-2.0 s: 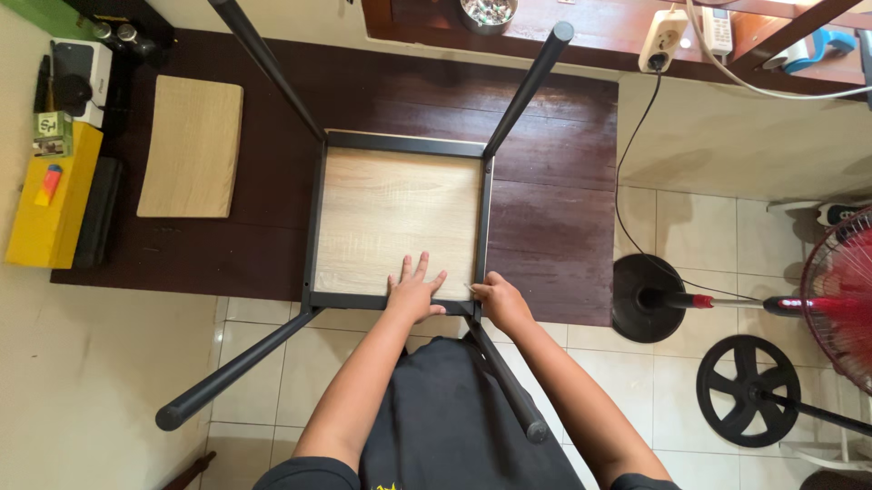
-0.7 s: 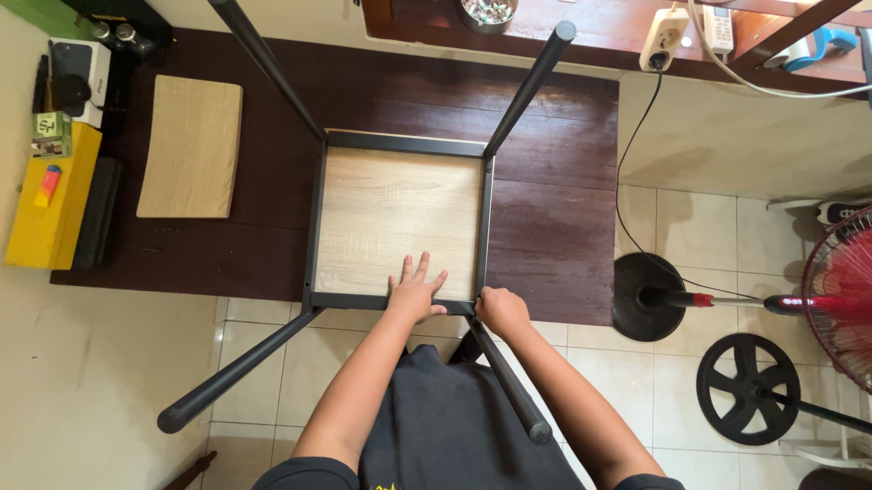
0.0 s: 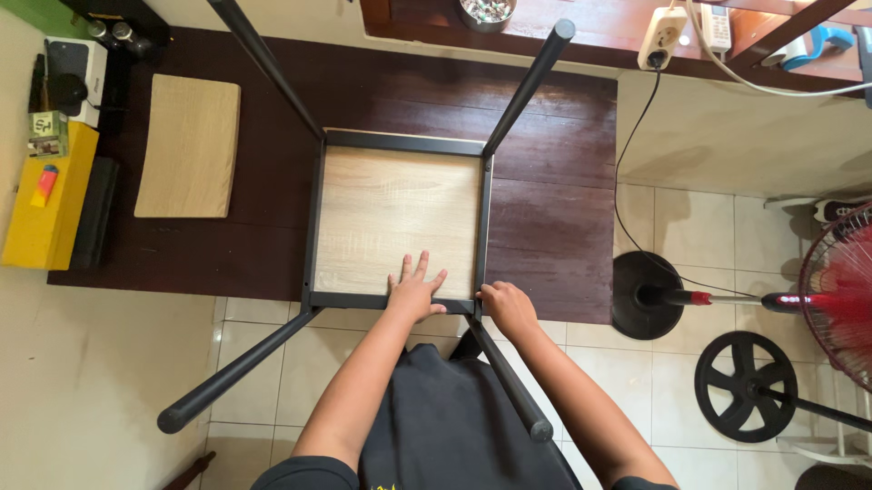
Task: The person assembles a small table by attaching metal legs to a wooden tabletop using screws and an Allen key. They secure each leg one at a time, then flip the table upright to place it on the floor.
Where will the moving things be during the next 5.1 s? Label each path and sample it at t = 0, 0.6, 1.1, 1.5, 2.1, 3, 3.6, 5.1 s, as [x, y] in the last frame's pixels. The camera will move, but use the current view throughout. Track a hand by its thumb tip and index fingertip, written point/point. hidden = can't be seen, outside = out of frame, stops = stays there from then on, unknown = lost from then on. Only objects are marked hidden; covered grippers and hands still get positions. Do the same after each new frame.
right hand: [481, 295]/[487, 298] [479, 293]/[481, 274] [477, 292]/[479, 279] [482, 305]/[469, 301] [474, 295]/[484, 297] [483, 296]/[486, 297] [486, 300]/[485, 293] [491, 289]/[493, 288]

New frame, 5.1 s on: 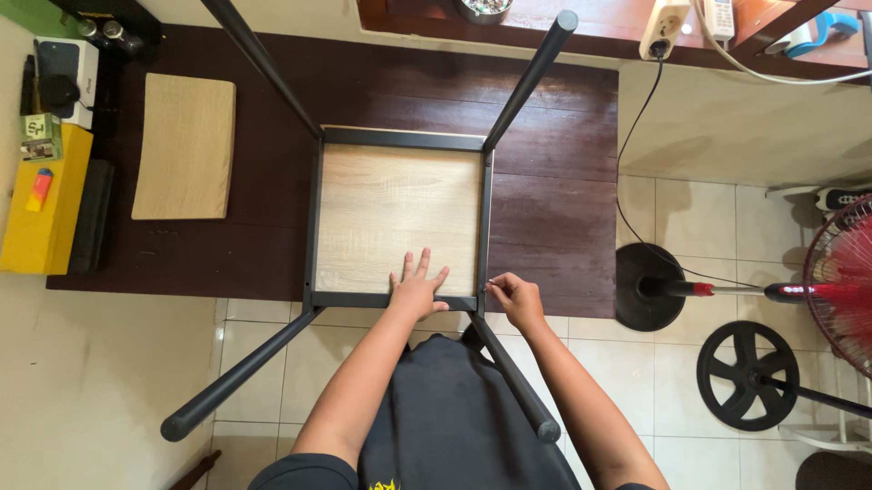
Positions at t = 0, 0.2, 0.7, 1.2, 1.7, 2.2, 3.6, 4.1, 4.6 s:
left hand: [447, 311]/[449, 268] [447, 311]/[449, 268] [446, 311]/[448, 268] [474, 289]/[461, 275] [482, 291]/[477, 289] [487, 287]/[485, 299] [482, 284]/[474, 287] [481, 291]/[481, 291] [487, 284]/[488, 299]
right hand: [491, 286]/[493, 285] [488, 286]/[493, 286] [479, 290]/[490, 293] [484, 291]/[485, 286] [484, 298]/[486, 283] stops

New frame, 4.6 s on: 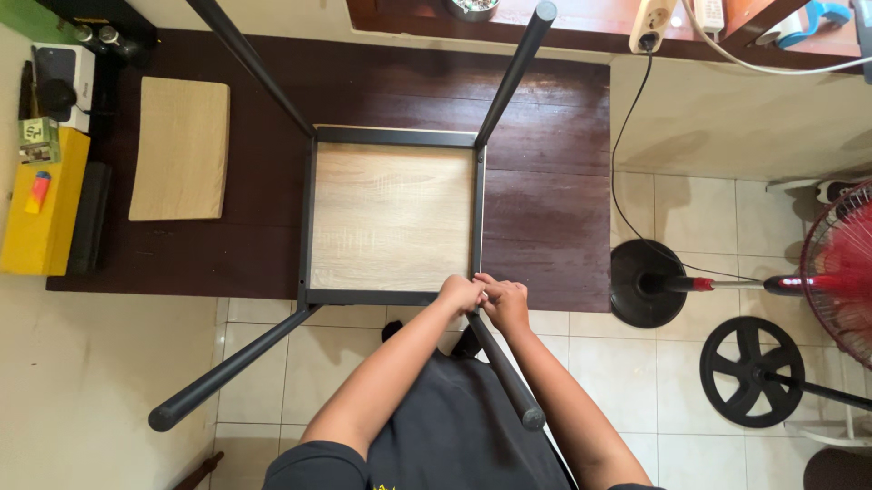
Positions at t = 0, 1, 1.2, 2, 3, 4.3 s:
left hand: [484, 283]/[484, 297] [474, 282]/[465, 285] [475, 287]/[476, 293] [473, 290]/[473, 289] [478, 290]/[481, 287] [472, 287]/[470, 287]

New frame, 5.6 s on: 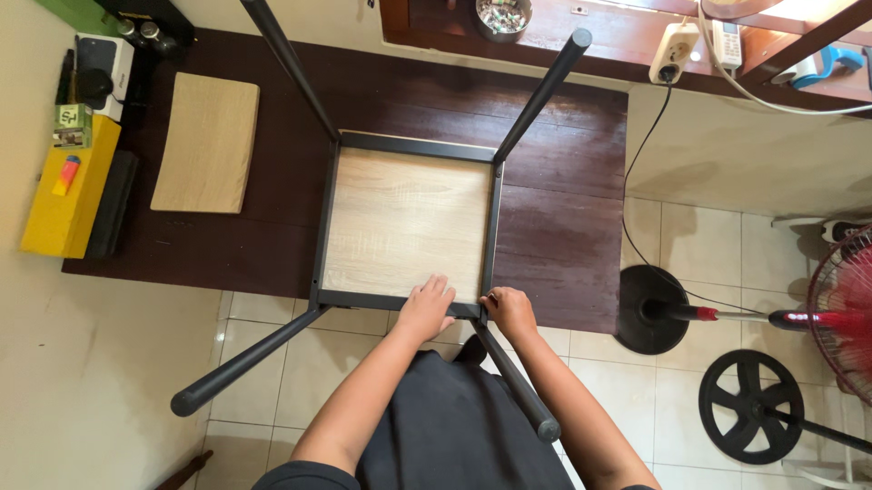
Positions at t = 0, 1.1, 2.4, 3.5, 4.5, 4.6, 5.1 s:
left hand: [451, 322]/[451, 290] [495, 295]/[492, 296] [492, 297]/[487, 308] [489, 294]/[483, 303] [490, 294]/[488, 301] [489, 294]/[486, 303] [475, 292]/[474, 290]

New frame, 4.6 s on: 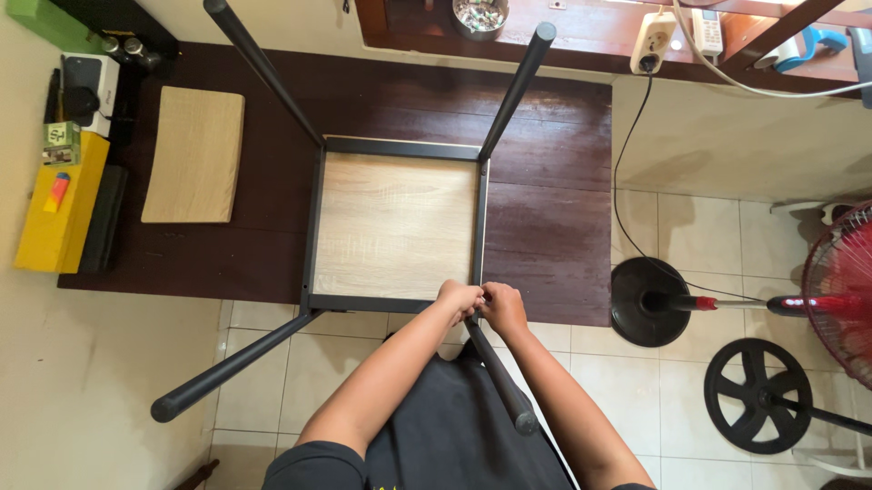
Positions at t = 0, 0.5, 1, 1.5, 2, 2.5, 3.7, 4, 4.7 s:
small metal Allen key: [482, 295] [472, 289] [476, 289] [487, 280] [478, 277] [482, 286] [483, 294] [483, 296] [482, 304]
left hand: [480, 293]/[476, 302] [465, 291]/[464, 290] [454, 290]/[451, 279] [463, 273]/[464, 275] [475, 279]/[473, 276] [482, 287]/[481, 285] [478, 297]/[475, 298] [484, 295]/[479, 312] [482, 297]/[481, 306]
right hand: [478, 300]/[481, 293] [473, 298]/[479, 294] [476, 290]/[479, 288] [488, 285]/[487, 282] [483, 289]/[483, 280] [481, 292]/[483, 285] [485, 302]/[480, 294] stops

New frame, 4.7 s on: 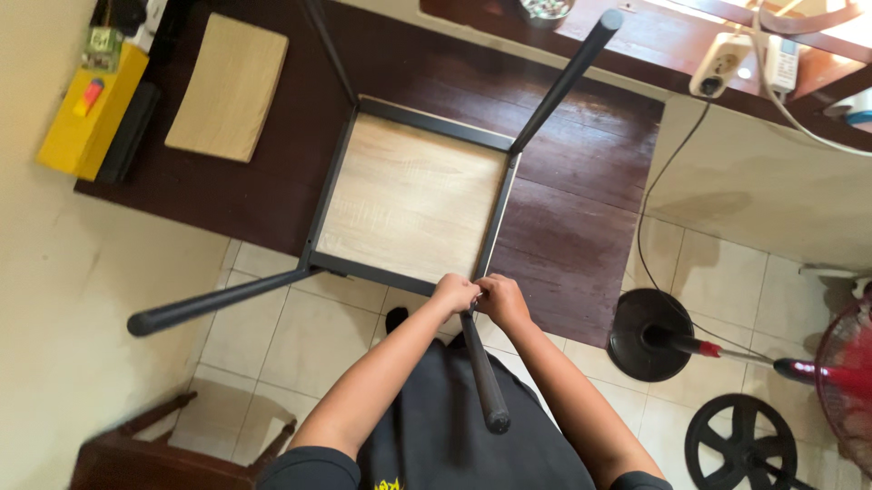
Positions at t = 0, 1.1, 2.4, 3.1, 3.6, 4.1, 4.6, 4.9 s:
small metal Allen key: [477, 295] [532, 309] outside [93, 383] [51, 264] [135, 189] [165, 175] [164, 176]
small black screw: hidden [436, 313] outside [23, 407] hidden hidden hidden hidden
left hand: [479, 290]/[477, 298] [455, 314]/[459, 305] outside [49, 411]/[45, 393] [14, 286]/[13, 263] [113, 204]/[119, 186] [160, 216]/[165, 186] [152, 219]/[161, 185]
right hand: [478, 299]/[475, 286] [510, 312]/[511, 293] outside [93, 389]/[91, 382] [53, 269]/[49, 260] [132, 192]/[139, 184] [167, 179]/[173, 171] [168, 179]/[172, 173]

